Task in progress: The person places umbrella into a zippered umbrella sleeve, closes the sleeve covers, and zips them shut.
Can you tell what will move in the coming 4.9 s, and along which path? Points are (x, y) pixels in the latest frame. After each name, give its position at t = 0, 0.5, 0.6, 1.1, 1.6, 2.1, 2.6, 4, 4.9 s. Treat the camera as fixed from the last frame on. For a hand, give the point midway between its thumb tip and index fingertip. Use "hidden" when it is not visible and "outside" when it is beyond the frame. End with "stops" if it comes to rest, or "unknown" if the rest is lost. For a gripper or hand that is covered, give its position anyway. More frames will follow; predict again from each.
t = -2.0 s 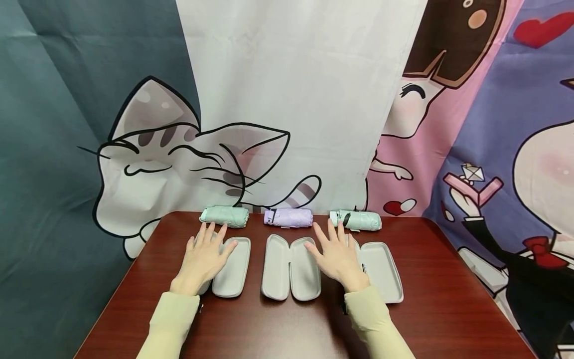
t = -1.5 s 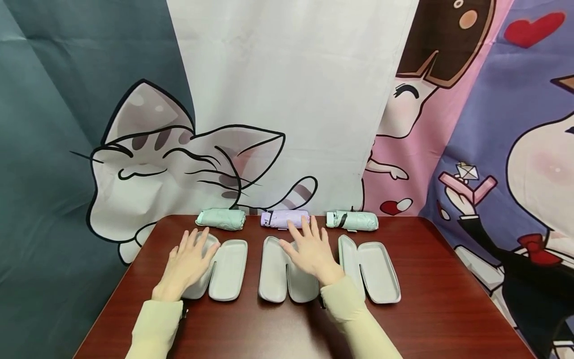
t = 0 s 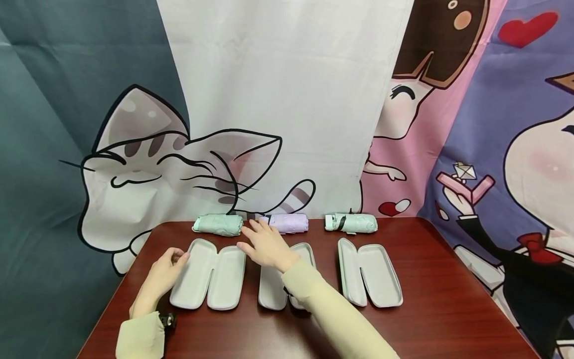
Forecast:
mint green folded umbrella: (218, 224) (218, 224) (218, 224) (216, 223) (215, 223) (215, 225) (218, 228) (225, 229) (229, 253)
right hand: (237, 237) (228, 230) (224, 228) (205, 227) (209, 228) (212, 231) (216, 234) (227, 233) (228, 254)

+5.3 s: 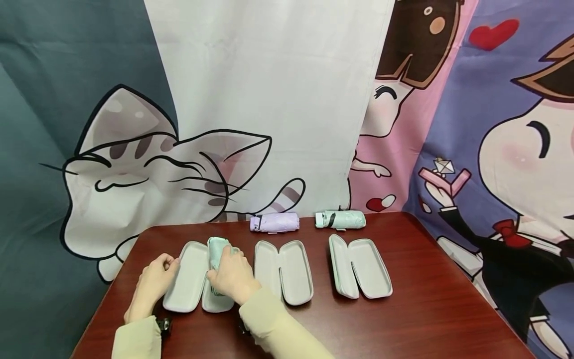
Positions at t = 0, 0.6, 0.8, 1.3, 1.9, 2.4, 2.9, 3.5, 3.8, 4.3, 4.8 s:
mint green folded umbrella: (219, 261) (221, 272) (222, 274) (225, 272) (227, 272) (228, 271) (229, 271) (228, 272) (228, 273) (230, 278) (230, 278)
right hand: (217, 267) (220, 275) (220, 273) (218, 270) (221, 271) (216, 276) (217, 278) (215, 268) (226, 264) (240, 260) (239, 265)

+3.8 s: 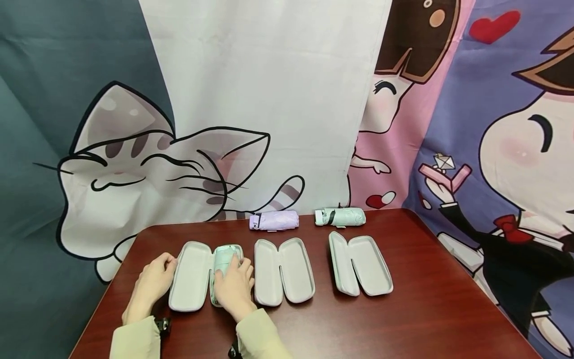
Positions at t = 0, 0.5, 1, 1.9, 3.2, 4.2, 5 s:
mint green zippered umbrella case: (208, 276) (208, 276) (208, 274) (211, 273) (219, 272) (226, 272) (227, 274)
left hand: (172, 264) (174, 263) (179, 257) (194, 250) (212, 246) (226, 250) (229, 251)
right hand: (225, 263) (240, 259) (239, 264) (240, 260) stops

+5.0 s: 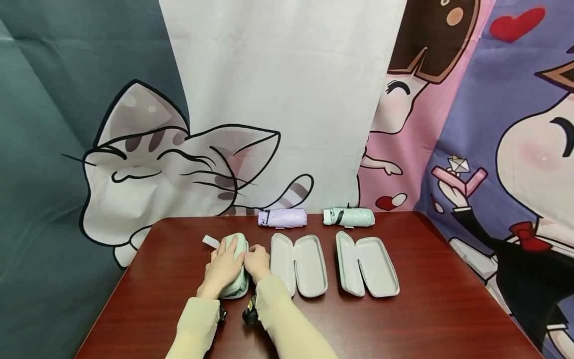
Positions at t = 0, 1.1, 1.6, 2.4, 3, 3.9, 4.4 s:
left hand: (237, 245) (241, 249) (239, 250) (215, 249) (215, 260) (214, 264) (212, 269)
right hand: (245, 253) (246, 254) (242, 249) (228, 253) (226, 261) (234, 272) (232, 274)

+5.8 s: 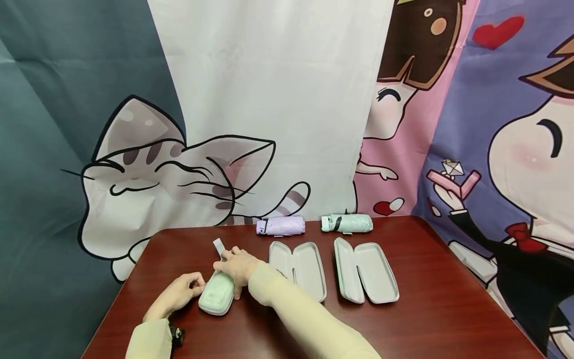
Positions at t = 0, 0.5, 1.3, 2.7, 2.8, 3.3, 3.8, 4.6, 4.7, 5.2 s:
open pale gray umbrella case: (296, 272) (296, 272) (291, 277) (281, 285) stops
left hand: (202, 292) (198, 297) (190, 297) (183, 299) (184, 298) (184, 299) (182, 299) (181, 296) (183, 295) (186, 289)
right hand: (225, 289) (224, 290) (219, 287) (214, 283) (214, 283) (215, 267) (214, 272) (215, 285) (213, 287) (209, 287)

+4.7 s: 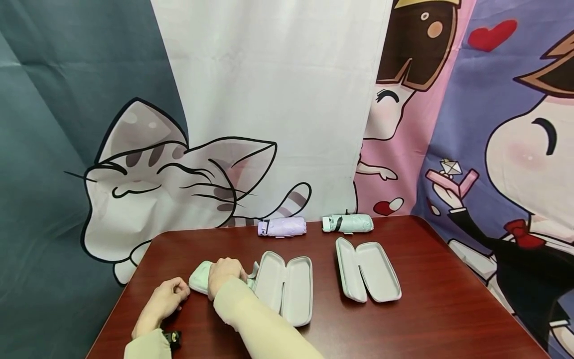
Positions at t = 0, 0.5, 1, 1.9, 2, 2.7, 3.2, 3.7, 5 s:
left hand: (186, 296) (189, 291) (190, 289) (196, 289) (197, 290) (195, 291) (195, 289) (194, 289) (185, 299)
right hand: (216, 288) (211, 288) (215, 289) (215, 291) (215, 290) (209, 289) (211, 283) (206, 282) (210, 277)

